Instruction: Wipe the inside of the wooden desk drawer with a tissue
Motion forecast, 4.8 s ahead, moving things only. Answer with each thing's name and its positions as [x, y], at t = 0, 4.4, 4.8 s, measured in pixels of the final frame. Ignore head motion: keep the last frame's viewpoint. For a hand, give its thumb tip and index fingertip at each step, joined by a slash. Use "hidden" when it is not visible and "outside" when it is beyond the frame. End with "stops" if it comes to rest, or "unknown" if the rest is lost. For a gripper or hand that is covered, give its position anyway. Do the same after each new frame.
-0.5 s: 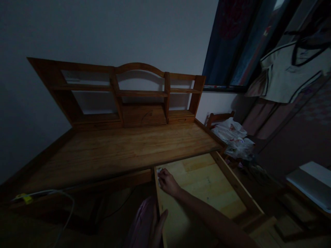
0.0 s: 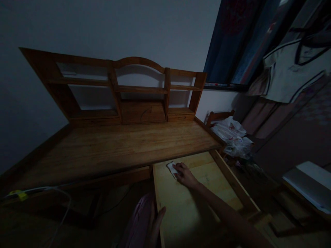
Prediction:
white tissue: [172, 168] [160, 173] [161, 175]
left hand: [162, 207]/[161, 193] [164, 212]/[160, 200] unknown
right hand: [175, 175]/[172, 166] [163, 181]/[163, 166] [163, 185]/[162, 171]

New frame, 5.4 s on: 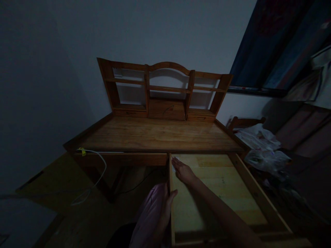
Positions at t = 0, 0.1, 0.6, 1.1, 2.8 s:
white tissue: [173, 159] [175, 160] [178, 160] [178, 157] [220, 160]
right hand: [179, 172]/[172, 161] [180, 172]/[171, 162] [181, 170]/[177, 160] [181, 164]/[176, 158] [220, 164]/[222, 163]

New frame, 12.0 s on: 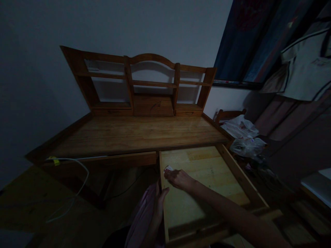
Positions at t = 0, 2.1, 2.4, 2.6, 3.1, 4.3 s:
white tissue: [169, 169] [167, 169] [167, 172] [175, 171] [217, 155] [180, 164]
left hand: [170, 194]/[169, 186] [169, 183]/[167, 178] [167, 187]/[166, 182] [170, 189]/[168, 184] [166, 192]/[167, 183] [167, 187]/[168, 181]
right hand: [170, 180]/[164, 175] [169, 181]/[163, 175] [170, 184]/[164, 179] [179, 183]/[173, 178] [219, 161]/[216, 157] [183, 164]/[180, 159]

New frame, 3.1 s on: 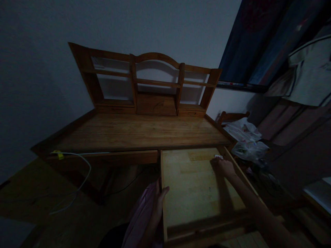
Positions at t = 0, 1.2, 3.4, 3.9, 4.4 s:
white tissue: [218, 157] [181, 164] [215, 158] [188, 158] [166, 172]
right hand: [220, 163]/[217, 159] [184, 164]/[181, 159] [218, 160]/[216, 158] [194, 160]/[191, 157] [169, 173]/[165, 172]

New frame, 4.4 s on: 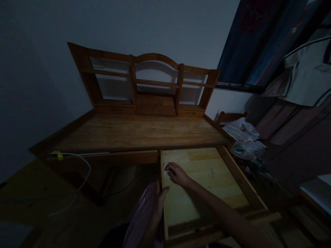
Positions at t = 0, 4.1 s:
white tissue: [167, 172] [195, 172]
right hand: [169, 172]/[166, 171] [196, 171]/[195, 169]

